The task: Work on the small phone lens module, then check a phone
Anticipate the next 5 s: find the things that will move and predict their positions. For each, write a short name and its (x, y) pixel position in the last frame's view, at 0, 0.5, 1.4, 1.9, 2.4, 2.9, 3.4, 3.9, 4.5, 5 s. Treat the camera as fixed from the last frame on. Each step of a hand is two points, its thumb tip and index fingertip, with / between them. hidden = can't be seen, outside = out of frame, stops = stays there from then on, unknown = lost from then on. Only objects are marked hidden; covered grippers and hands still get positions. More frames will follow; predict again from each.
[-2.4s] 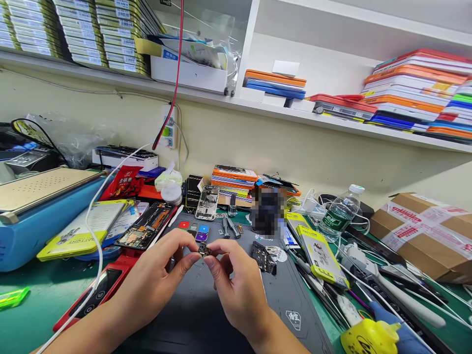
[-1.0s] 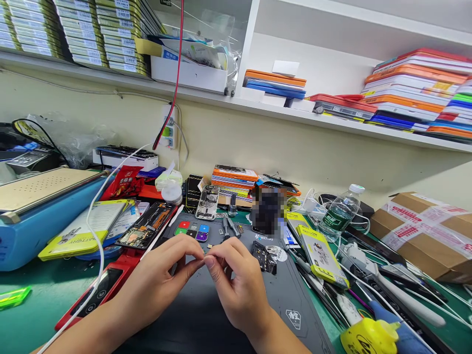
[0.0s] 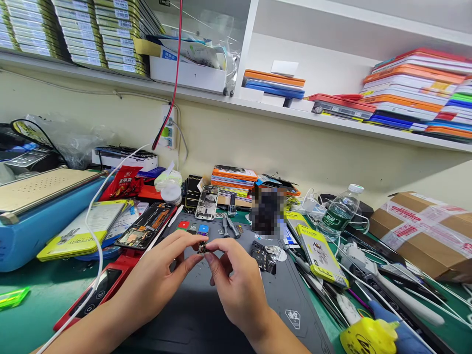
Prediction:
left hand: (195, 252)/(206, 238) (192, 250)/(202, 232) (191, 253)/(208, 246) (191, 250)/(202, 250) stops

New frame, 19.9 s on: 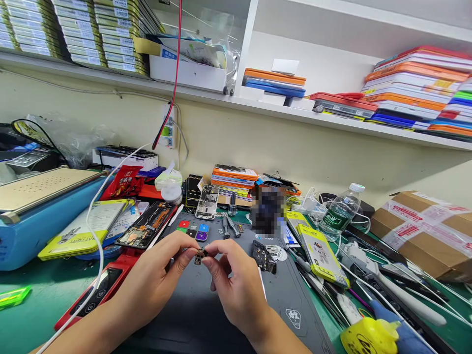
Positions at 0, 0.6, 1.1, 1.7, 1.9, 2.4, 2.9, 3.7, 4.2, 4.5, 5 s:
left hand: (191, 246)/(196, 252) (191, 247)/(196, 253) (190, 248)/(197, 253) (190, 248)/(197, 252) (190, 247)/(197, 251) (191, 250)/(200, 246) (191, 248)/(198, 250) (191, 251)/(188, 258) (193, 251)/(189, 260) (194, 250)/(189, 259) (193, 251)/(191, 251)
right hand: (209, 258)/(203, 251) (208, 257)/(203, 251) (209, 257)/(203, 251) (208, 258)/(202, 251) (208, 258)/(202, 250) (209, 258)/(203, 250) (209, 256)/(203, 251) (199, 267)/(208, 252) (207, 256)/(204, 255) stops

